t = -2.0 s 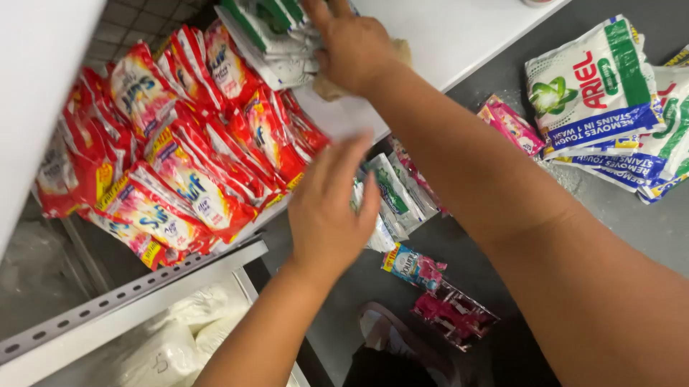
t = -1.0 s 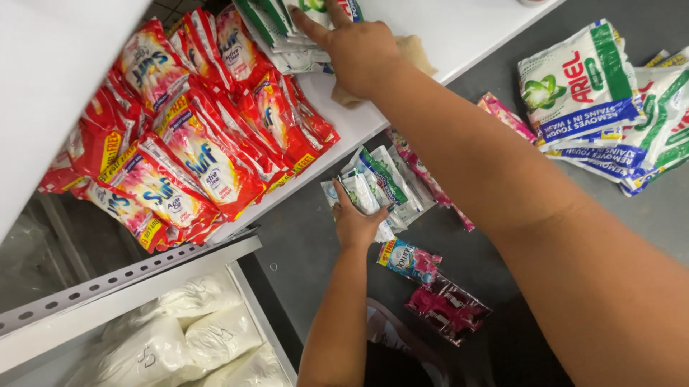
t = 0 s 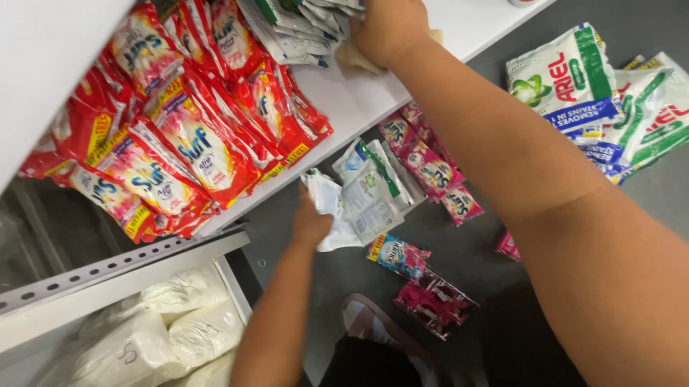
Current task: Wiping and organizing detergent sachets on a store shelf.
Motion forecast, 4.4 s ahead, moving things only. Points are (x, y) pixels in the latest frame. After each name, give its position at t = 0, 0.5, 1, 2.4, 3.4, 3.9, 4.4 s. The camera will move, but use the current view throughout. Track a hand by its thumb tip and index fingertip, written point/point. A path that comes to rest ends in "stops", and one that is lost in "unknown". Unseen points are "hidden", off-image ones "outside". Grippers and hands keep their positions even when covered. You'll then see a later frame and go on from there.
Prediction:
beige wiping cloth: (364, 56) (339, 223) (534, 187) (385, 47) (570, 111) (585, 69) (523, 107)
bunch of Ariel liquid sachets: (350, 210) (379, 248) (396, 167) (438, 200) (380, 150) (480, 2) (513, 7)
folded strip of Ariel liquid sachets: (323, 11) outside outside outside outside outside outside
left hand: (324, 220)/(298, 183) (348, 230)/(337, 198) (306, 202)/(299, 152) (370, 204)/(372, 180) (349, 151)/(318, 131) (480, 22)/outside outside
right hand: (358, 17)/(368, 18) (355, 236)/(311, 216) (486, 97)/(484, 97) (486, 130)/(433, 130) (464, 135)/(443, 95) (462, 85)/outside (505, 88)/(536, 8)

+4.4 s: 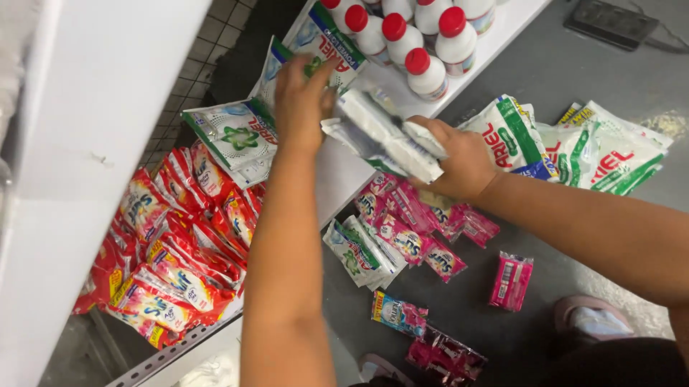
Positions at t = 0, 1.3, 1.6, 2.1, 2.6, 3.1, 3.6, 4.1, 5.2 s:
beige wiping cloth: (436, 198) (370, 119) (355, 119) (362, 111) (367, 123) (369, 121) (370, 128) (366, 128) (386, 196)
bunch of Ariel liquid sachets: (385, 134) (272, 77) (262, 79) (257, 74) (265, 71) (278, 78) (272, 89) (264, 101) (119, 284)
bunch of Ariel liquid sachets: (364, 253) (364, 253) (364, 253) (364, 253) (364, 253) (364, 253) (364, 253) (364, 253) (372, 222)
folded strip of Ariel liquid sachets: (274, 102) (242, 125) (235, 116) (228, 107) stops
left hand: (329, 90)/(338, 60) (267, 154)/(232, 100) (273, 149)/(234, 120) (291, 150)/(271, 90) (288, 139)/(271, 84) (285, 125)/(262, 116) (275, 142)/(251, 112) (281, 154)/(239, 118) (359, 233)/(343, 214)
right hand: (419, 180)/(411, 120) (314, 108)/(283, 71) (292, 95)/(275, 72) (301, 104)/(264, 68) (309, 116)/(278, 75) (309, 111)/(272, 87) (328, 115)/(280, 88) (321, 115)/(285, 77) (365, 180)/(355, 165)

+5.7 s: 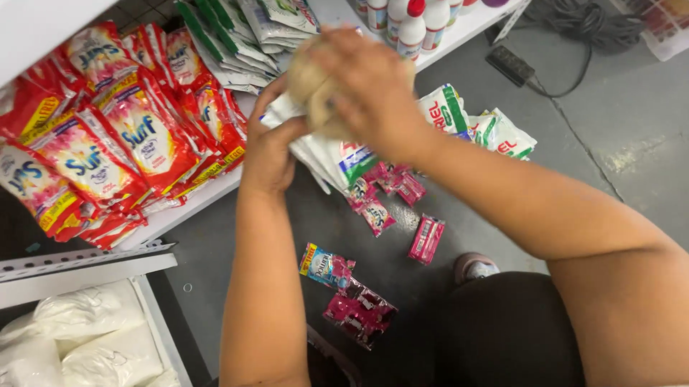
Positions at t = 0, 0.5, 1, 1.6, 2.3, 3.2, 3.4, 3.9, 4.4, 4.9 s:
beige wiping cloth: (328, 86) (427, 104) (341, 101) (414, 46) (422, 97) (433, 189) (405, 162) (449, 67) (421, 71) (420, 79)
bunch of Ariel liquid sachets: (328, 145) (360, 89) (283, 111) (334, 72) (353, 82) (353, 81) (370, 55) outside outside (360, 7)
left hand: (310, 124)/(287, 76) (323, 69)/(273, 58) (264, 96)/(288, 83) (350, 108)/(296, 108) (346, 111)/(330, 89) (372, 102)/(330, 77) (382, 95)/(337, 65) (383, 2)/outside outside (323, 36)/outside
right hand: (329, 92)/(308, 45) (398, 100)/(389, 60) (353, 127)/(341, 133) (377, 64)/outside (415, 59)/(409, 50) (376, 173)/(382, 83) (377, 130)/(395, 46) (397, 56)/outside (391, 36)/outside (388, 34)/(385, 1)

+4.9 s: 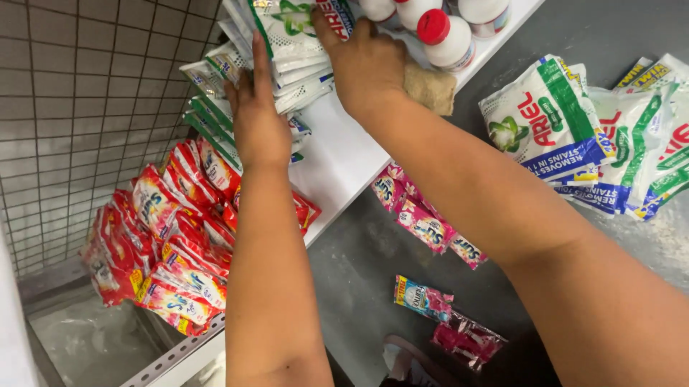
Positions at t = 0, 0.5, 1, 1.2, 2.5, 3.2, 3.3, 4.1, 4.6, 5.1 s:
beige wiping cloth: (425, 88) (414, 95) (466, 154) (560, 181) (548, 125) (442, 341) (439, 331) (540, 276) (514, 312) (494, 339)
bunch of Ariel liquid sachets: (299, 30) (278, 46) (294, 72) stops
bunch of Ariel powder sachets: (541, 121) (541, 121) (541, 121) (541, 121) (518, 145) (551, 220) (561, 243) (501, 284) (463, 263) (440, 281)
left hand: (269, 118)/(256, 41) (276, 129)/(253, 65) (430, 243)/(395, 221) (493, 250)/(479, 227) (483, 210)/(452, 182) (426, 274)/(408, 227) (435, 295)/(425, 238) (410, 343)/(415, 273) (393, 339)/(422, 274) (392, 314)/(432, 252)
right hand: (349, 51)/(320, 9) (346, 67)/(304, 17) (376, 176)/(360, 145) (500, 142)/(521, 129) (561, 137)/(546, 91) (440, 381)/(412, 357) outside/(371, 356) (658, 312)/(577, 312) (497, 285)/(479, 266) (471, 371)/(484, 348)

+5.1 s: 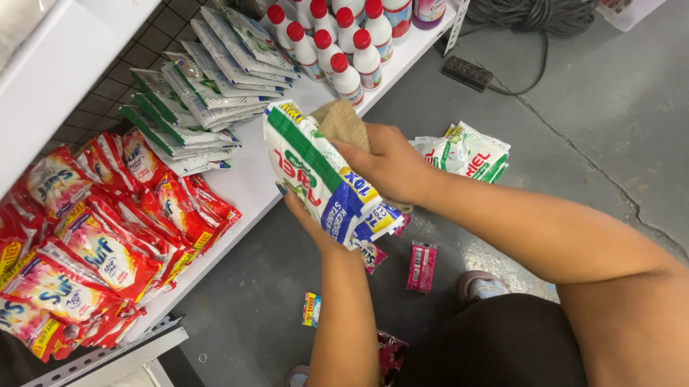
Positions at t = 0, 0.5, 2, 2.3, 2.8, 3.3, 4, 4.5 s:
beige wiping cloth: (344, 129) (372, 99) (334, 221) (305, 222) (272, 228) (341, 188) (424, 139) (418, 156)
bunch of Ariel powder sachets: (323, 174) (332, 184) (260, 191) (222, 177) (213, 183) (200, 174) (223, 187) (223, 187)
bunch of Ariel powder sachets: (444, 154) (444, 154) (444, 154) (444, 154) (444, 154) (444, 154) (433, 153) (437, 171)
left hand: (289, 176)/(319, 159) (315, 193)/(319, 172) (272, 196)/(252, 189) (223, 178)/(194, 173) (212, 187)/(164, 183) (235, 155)/(215, 131) (441, 198)/(437, 192) (419, 179)/(425, 186)
right hand: (332, 144)/(343, 163) (430, 62)/(413, 42) (286, 179)/(298, 184) (285, 211)/(258, 161) (262, 219)/(232, 179) (248, 188)/(238, 168) (424, 174)/(415, 156) (425, 165)/(429, 154)

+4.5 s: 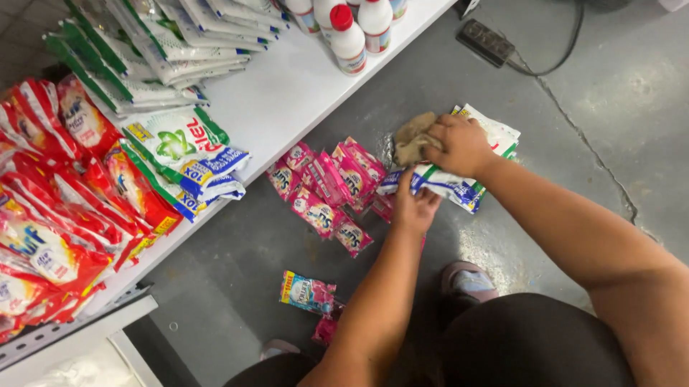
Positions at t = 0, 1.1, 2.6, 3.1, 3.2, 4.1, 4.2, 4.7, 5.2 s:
beige wiping cloth: (418, 140) (428, 62) (41, 91) (427, 117) (481, 149) (503, 139) (502, 138) (406, 124) (492, 81)
bunch of Ariel powder sachets: (444, 172) (378, 126) (118, 111) (98, 108) stops
bunch of Ariel powder sachets: (495, 138) (495, 138) (495, 138) (495, 138) (495, 138) (473, 150) (472, 149) (396, 159) (441, 147)
left hand: (416, 167)/(420, 173) (335, 185)/(335, 164) (59, 172)/(76, 153) (293, 157)/(241, 118) (388, 164)/(370, 122) (469, 175)/(438, 155) (463, 177)/(424, 149) (403, 169)/(409, 145) (398, 185)/(406, 159)
right hand: (424, 152)/(430, 139) (449, 66)/(432, 65) (63, 114)/(24, 83) (421, 159)/(415, 114) (429, 192)/(450, 139) (492, 151)/(502, 128) (503, 154)/(498, 131) (407, 188)/(394, 129) (518, 109)/(487, 103)

